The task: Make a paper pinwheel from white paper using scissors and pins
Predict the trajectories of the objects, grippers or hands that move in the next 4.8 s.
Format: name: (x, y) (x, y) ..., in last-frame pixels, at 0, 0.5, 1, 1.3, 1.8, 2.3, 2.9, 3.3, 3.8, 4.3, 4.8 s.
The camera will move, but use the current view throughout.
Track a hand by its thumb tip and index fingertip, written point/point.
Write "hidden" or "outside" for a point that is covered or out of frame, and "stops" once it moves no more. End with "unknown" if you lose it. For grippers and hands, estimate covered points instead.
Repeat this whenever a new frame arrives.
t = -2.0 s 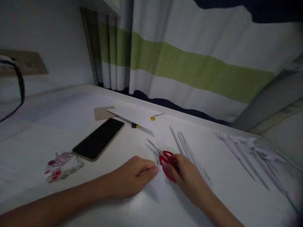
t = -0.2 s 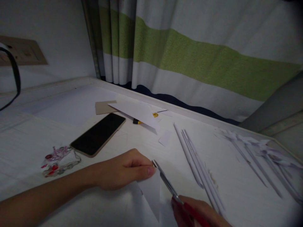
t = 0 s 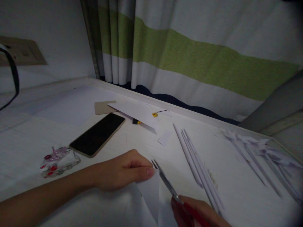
white paper square: (151, 190) (151, 190) (153, 190) (162, 178) (162, 176) (163, 178) (160, 180) (168, 172) (174, 174) (169, 182) (171, 183)
left hand: (156, 171)/(133, 177) (157, 173)/(133, 178) (158, 173)/(135, 180) (159, 195)/(166, 182) (167, 194)/(169, 181) (166, 193)/(162, 196) (166, 197)/(164, 201) (161, 179)/(164, 154) (158, 177)/(168, 153) (166, 207)/(174, 168) (161, 168)/(168, 175)

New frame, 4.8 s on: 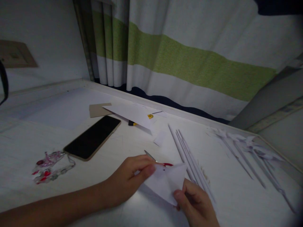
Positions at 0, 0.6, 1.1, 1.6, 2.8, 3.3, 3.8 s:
red-handled scissors: (162, 165) (162, 165) (162, 165) (162, 165) (164, 169) (172, 167) (173, 180)
white paper square: (166, 180) (161, 172) (165, 190) (164, 180) (151, 156) (141, 143) (138, 141)
left hand: (156, 167)/(162, 174) (157, 167)/(159, 169) (160, 179)/(159, 186) (160, 173)/(160, 177) (154, 163)/(155, 190) (147, 153)/(152, 179) (144, 148)/(151, 171)
right hand: (174, 189)/(180, 204) (171, 182)/(170, 194) (168, 186)/(167, 184) (173, 178)/(168, 175) (169, 183)/(168, 175) (179, 181)/(169, 180) (176, 187)/(164, 190)

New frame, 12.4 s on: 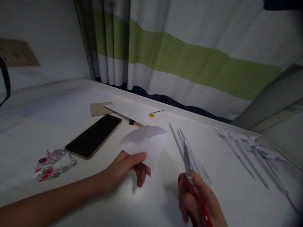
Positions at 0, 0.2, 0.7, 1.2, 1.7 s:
red-handled scissors: (190, 180) (202, 167) (195, 172) (190, 178) (186, 188)
white paper square: (145, 143) (154, 165) (169, 170) (166, 170) (161, 174)
left hand: (148, 154)/(148, 176) (148, 175)/(144, 187) (164, 207)/(148, 213) (159, 189)/(155, 213) (157, 196)/(146, 215)
right hand: (183, 194)/(186, 196) (183, 181)/(193, 172) (176, 180)/(186, 177) (169, 189)/(176, 184) (163, 202)/(175, 189)

